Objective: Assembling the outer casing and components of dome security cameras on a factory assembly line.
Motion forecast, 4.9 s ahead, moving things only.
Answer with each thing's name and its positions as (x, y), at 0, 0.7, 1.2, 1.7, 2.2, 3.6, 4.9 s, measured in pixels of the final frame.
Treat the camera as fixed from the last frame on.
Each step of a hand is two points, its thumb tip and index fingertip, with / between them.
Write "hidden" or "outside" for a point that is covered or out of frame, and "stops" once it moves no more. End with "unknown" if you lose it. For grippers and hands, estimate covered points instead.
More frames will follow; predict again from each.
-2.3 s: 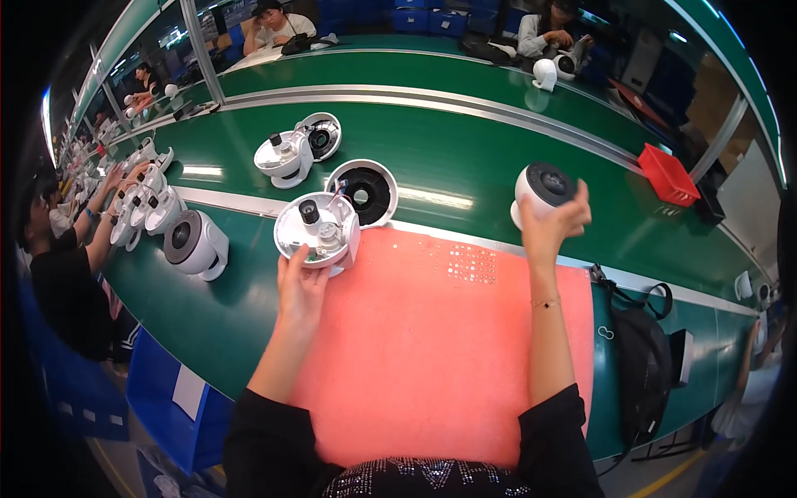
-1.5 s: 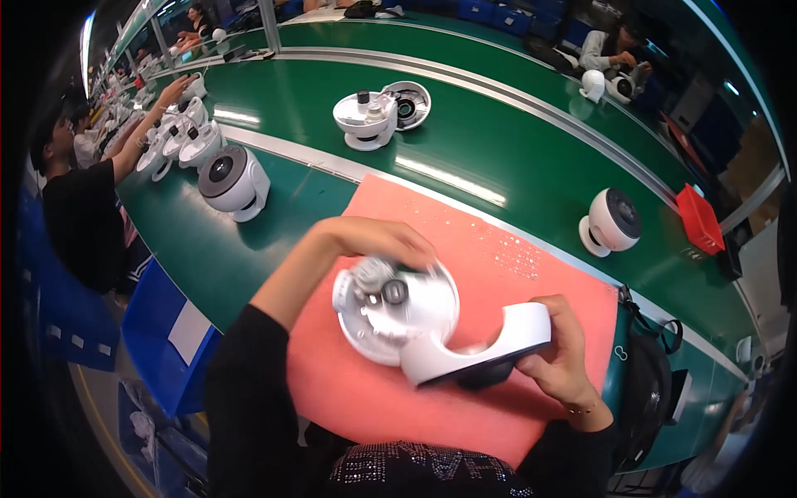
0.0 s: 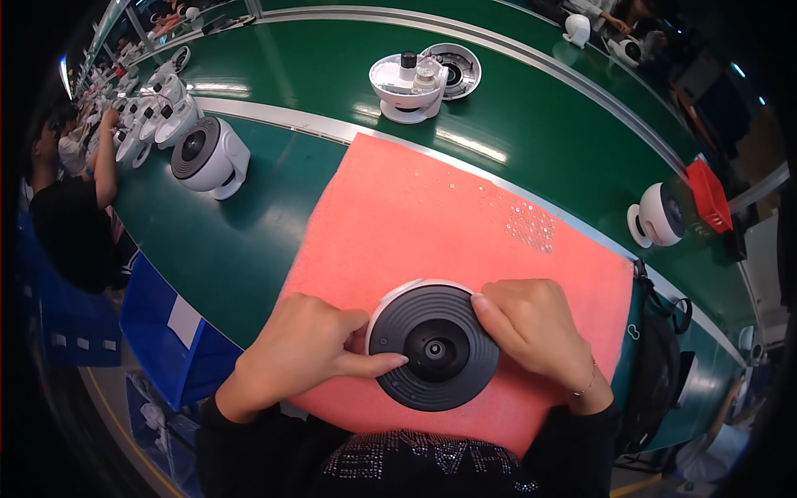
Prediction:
white dome security camera: (435, 345) (437, 350) (439, 347) (457, 323) (471, 250) (484, 143) (319, 144)
white dome security camera: (416, 85) (416, 85) (416, 85) (416, 85) (416, 85) (416, 85) (601, 166)
left hand: (393, 366)/(345, 347) (400, 369)/(349, 348) (392, 366)/(343, 350) (438, 378)/(423, 273) (408, 314)/(408, 181) (418, 91)/(455, 106) (286, 135)/(298, 133)
right hand: (472, 303)/(498, 320) (458, 401)/(424, 367) (463, 363)/(447, 309) (464, 358)/(483, 272) (499, 338)/(535, 171) (476, 195)/(547, 129) (601, 178)/(608, 193)

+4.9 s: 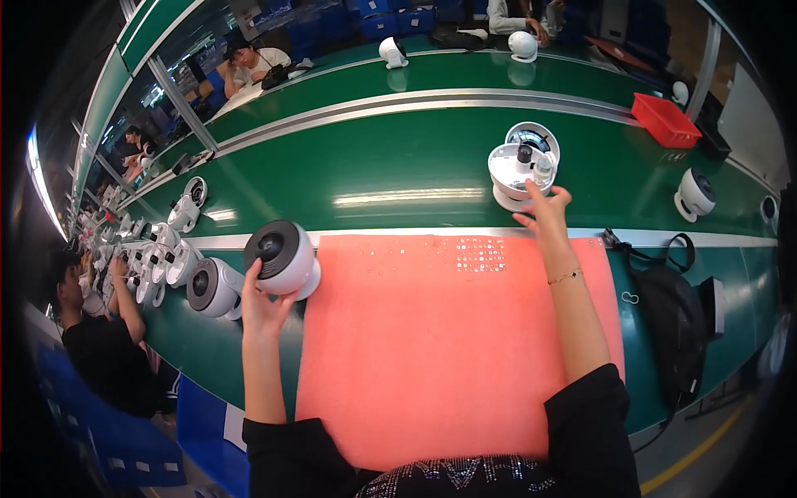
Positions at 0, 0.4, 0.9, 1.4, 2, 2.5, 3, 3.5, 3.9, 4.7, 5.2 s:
white dome security camera: (283, 259) (269, 269) (261, 267) stops
white dome security camera: (523, 169) (517, 170) (432, 344) (387, 388) (450, 366) (451, 362) (451, 367) (454, 360) (443, 358) (446, 362) (457, 362)
left hand: (259, 259)/(270, 254) (236, 282)/(250, 282) (322, 391)/(369, 373) (311, 437)/(347, 388) (418, 422)/(422, 382) (420, 413)/(409, 374) (430, 399)/(403, 377) (421, 382)/(382, 380) (420, 382)/(379, 378) (422, 383)/(380, 378) (431, 375)/(427, 350)
right hand: (530, 178)/(550, 186) (533, 196)/(533, 184) (476, 291)/(452, 289) (419, 411)/(399, 364) (528, 398)/(506, 352) (486, 361)/(479, 330) (471, 349)/(498, 335) (468, 309)/(498, 318) (457, 382)/(452, 340) (476, 390)/(445, 356) (455, 337)/(447, 315)

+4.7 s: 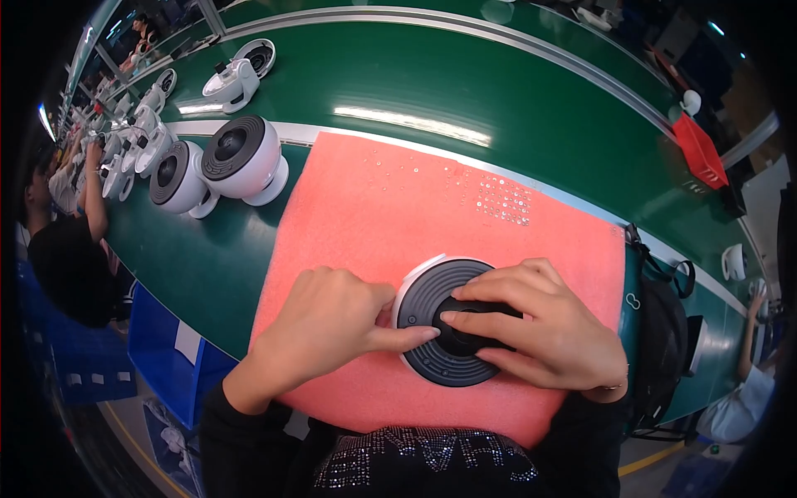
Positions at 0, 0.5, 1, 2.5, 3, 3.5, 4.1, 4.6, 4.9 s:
white dome security camera: (456, 321) (460, 320) (444, 246) (632, 168) stops
white dome security camera: (237, 78) (237, 78) (237, 78) (294, 76) (343, 66) (435, 173) (412, 366) (394, 357) (397, 352)
left hand: (417, 338)/(366, 322) (434, 333)/(426, 296) (421, 293)/(397, 196) (274, 83)/(254, 110) (299, 71)/(304, 75) (354, 94)/(383, 99) (464, 275)/(468, 277) (374, 397)/(358, 325) (373, 382)/(325, 357)
right hand: (487, 364)/(465, 317) (473, 293)/(463, 261) (448, 267)/(473, 170) (534, 129)/(520, 143) (481, 157)/(491, 107) (576, 252)/(587, 260) (461, 366)/(467, 307) (437, 356)/(475, 342) (441, 325)/(480, 328)

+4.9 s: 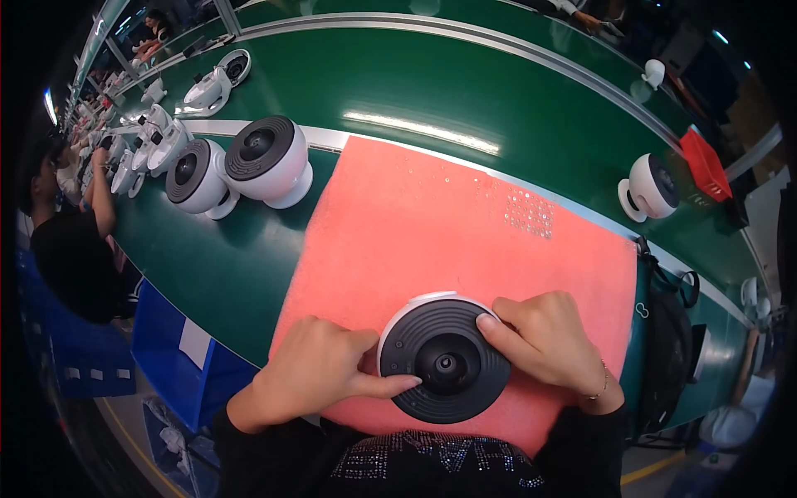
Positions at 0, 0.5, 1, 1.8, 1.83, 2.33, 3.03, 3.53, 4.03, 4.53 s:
white dome security camera: (443, 357) (441, 360) (430, 356) (202, 162) (199, 146) (331, 90) (339, 99) (494, 109) (588, 140) (588, 140)
white dome security camera: (213, 85) (213, 85) (213, 85) (213, 85) (213, 85) (213, 85) (213, 85) (213, 85) (277, 84) (298, 81)
left hand: (408, 388)/(358, 365) (409, 386)/(356, 362) (406, 374)/(370, 350) (308, 235)/(344, 159) (280, 207)/(332, 153) (294, 124)/(346, 111) (308, 135)/(354, 121) (344, 109)/(334, 118) (282, 80)/(264, 108) (285, 92)/(270, 104)
right hand: (477, 331)/(509, 334) (468, 362)/(487, 323) (466, 343)/(463, 288) (400, 271)/(458, 117) (373, 265)/(441, 109) (354, 200)/(425, 95) (372, 178)/(419, 107) (527, 122)/(509, 127) (400, 204)/(430, 159) (349, 253)/(360, 195)

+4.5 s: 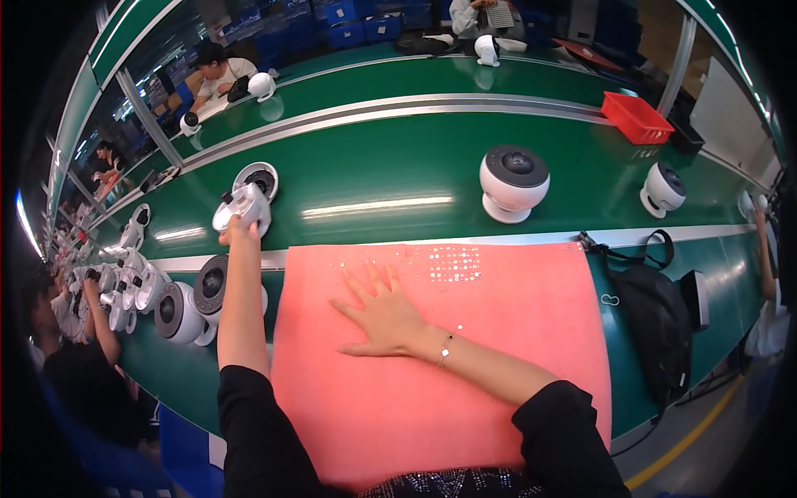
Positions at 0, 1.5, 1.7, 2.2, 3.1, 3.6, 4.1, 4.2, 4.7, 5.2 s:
white dome security camera: (245, 204) (340, 427) (351, 416) (349, 423) (304, 393) (291, 408) (304, 407) (302, 406) (291, 407) (315, 409)
left hand: (237, 212)/(227, 226) (406, 368)/(415, 373) (335, 363)/(345, 356) outside/(345, 459) (353, 455)/(341, 421) (341, 459)/(318, 426) (335, 449)/(304, 442) (332, 447)/(302, 440) (329, 446)/(299, 439) (331, 436)/(331, 404)
right hand: (341, 351)/(333, 297) (434, 450)/(425, 400) (440, 470)/(424, 420) (433, 497)/(411, 449) (365, 326)/(359, 348) (343, 397)/(348, 375) (346, 367)/(377, 359) (343, 369)/(377, 359) (337, 433)/(333, 386) (346, 389)/(346, 365)

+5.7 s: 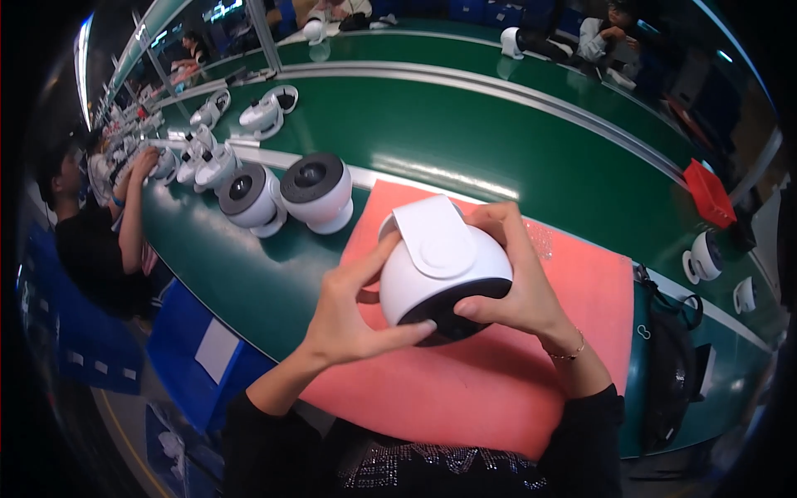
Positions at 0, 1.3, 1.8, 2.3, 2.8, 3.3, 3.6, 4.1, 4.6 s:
white dome security camera: (318, 192) (315, 186) (429, 264) (426, 327) (432, 332) (435, 326) stops
white dome security camera: (443, 271) (569, 192) stops
left hand: (423, 324)/(403, 228) (334, 202)/(276, 186) (432, 304)/(390, 220) (376, 369)/(360, 319) (407, 406)/(392, 368) (407, 407)/(400, 379) (402, 402)/(404, 375) (401, 398)/(401, 369) (417, 402)/(394, 377)
right hand: (450, 313)/(474, 221) (518, 171)/(521, 176) (438, 299)/(429, 214) (443, 388)/(402, 321) (446, 414)/(472, 317) (459, 418)/(466, 343) (450, 407)/(453, 370) (450, 398)/(446, 380) (471, 390)/(465, 329)

